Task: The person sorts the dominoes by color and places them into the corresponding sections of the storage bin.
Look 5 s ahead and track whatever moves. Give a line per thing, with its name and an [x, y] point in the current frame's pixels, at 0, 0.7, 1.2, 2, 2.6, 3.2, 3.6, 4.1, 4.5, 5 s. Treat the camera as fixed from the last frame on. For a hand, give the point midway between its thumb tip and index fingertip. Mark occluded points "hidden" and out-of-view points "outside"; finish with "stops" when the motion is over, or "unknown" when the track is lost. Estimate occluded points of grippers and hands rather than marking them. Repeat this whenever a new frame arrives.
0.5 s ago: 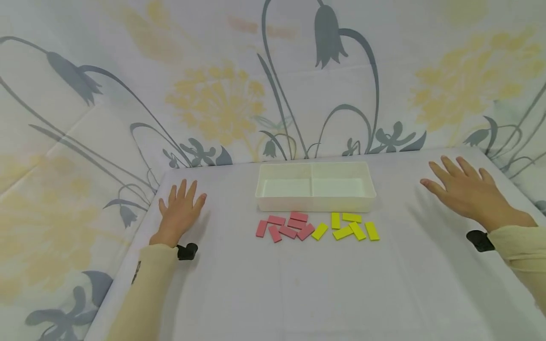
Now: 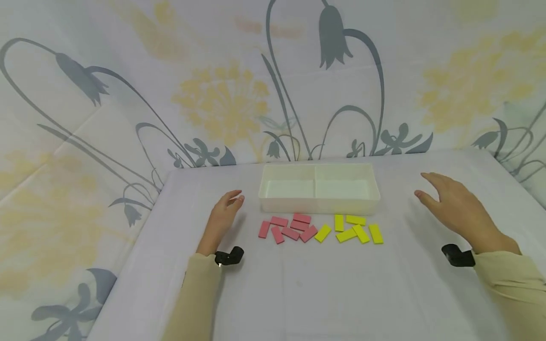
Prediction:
left hand: [245, 193] [263, 188] [257, 189] stops
right hand: [419, 182] [384, 182] [371, 188] [366, 200] [358, 216] [360, 221] [359, 217] [359, 214] [360, 212] [364, 207]

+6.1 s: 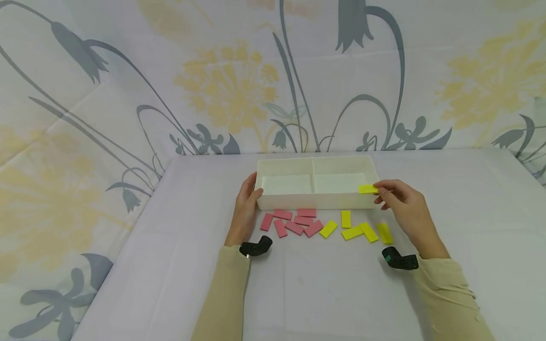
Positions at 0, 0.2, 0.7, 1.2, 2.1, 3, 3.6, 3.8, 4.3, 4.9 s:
yellow domino: [369, 189] [369, 186] [363, 183] [354, 183] [351, 184] [348, 188] stops
right hand: [378, 188] [379, 186] [371, 185] [362, 187] [355, 189] [364, 188] [357, 194] [355, 197] [348, 207] [347, 213]

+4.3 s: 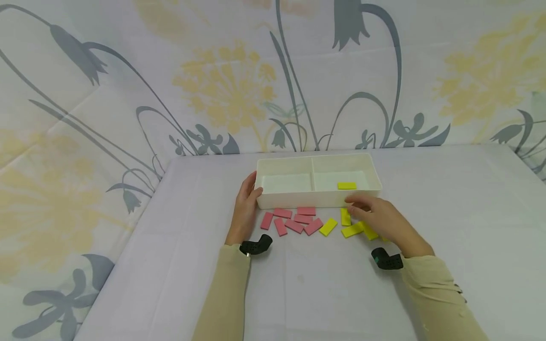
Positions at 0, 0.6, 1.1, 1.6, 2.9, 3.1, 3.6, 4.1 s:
yellow domino: [346, 217] [346, 217] [346, 217] [344, 216] [345, 205] [349, 206] [351, 199] [362, 191]
right hand: [348, 204] [347, 211] [342, 218] [342, 219] [343, 206] [343, 206] [344, 199] [357, 190]

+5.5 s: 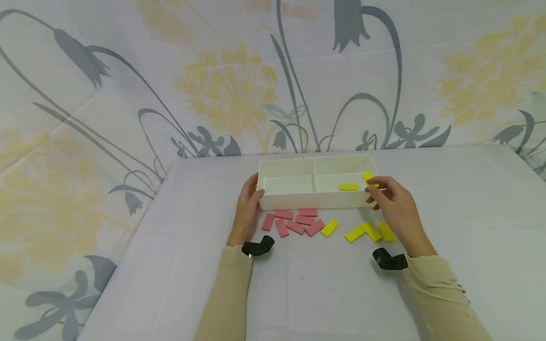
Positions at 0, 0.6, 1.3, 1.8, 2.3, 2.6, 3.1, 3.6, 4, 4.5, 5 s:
right hand: [371, 185] [370, 187] [370, 181] [368, 183] [369, 183] [370, 185] [366, 187] [361, 190] [351, 201] [341, 209] [338, 217]

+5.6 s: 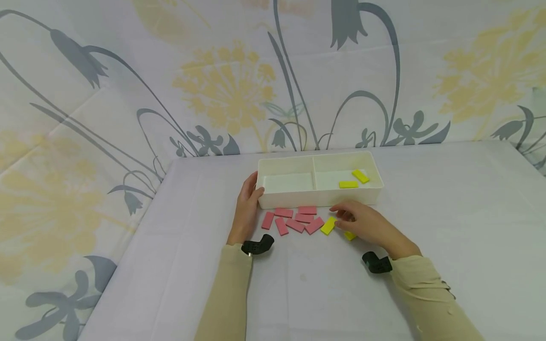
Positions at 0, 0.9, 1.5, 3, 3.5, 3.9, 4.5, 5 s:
yellow domino: [328, 225] [329, 225] [329, 227] [333, 217] [333, 215] [334, 205] [339, 198] [345, 188]
right hand: [335, 217] [333, 224] [335, 226] [337, 217] [337, 213] [339, 204] [345, 195] [352, 188]

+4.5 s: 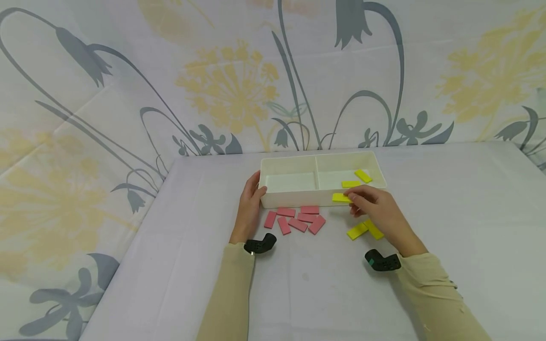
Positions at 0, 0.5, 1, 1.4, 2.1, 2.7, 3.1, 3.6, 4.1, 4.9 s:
yellow domino: [342, 198] [348, 188] [353, 181] [353, 180] [354, 179] [351, 183] stops
right hand: [348, 195] [355, 188] [360, 185] [357, 184] [354, 185] [353, 187] [354, 187] [356, 188] [362, 188] [364, 199]

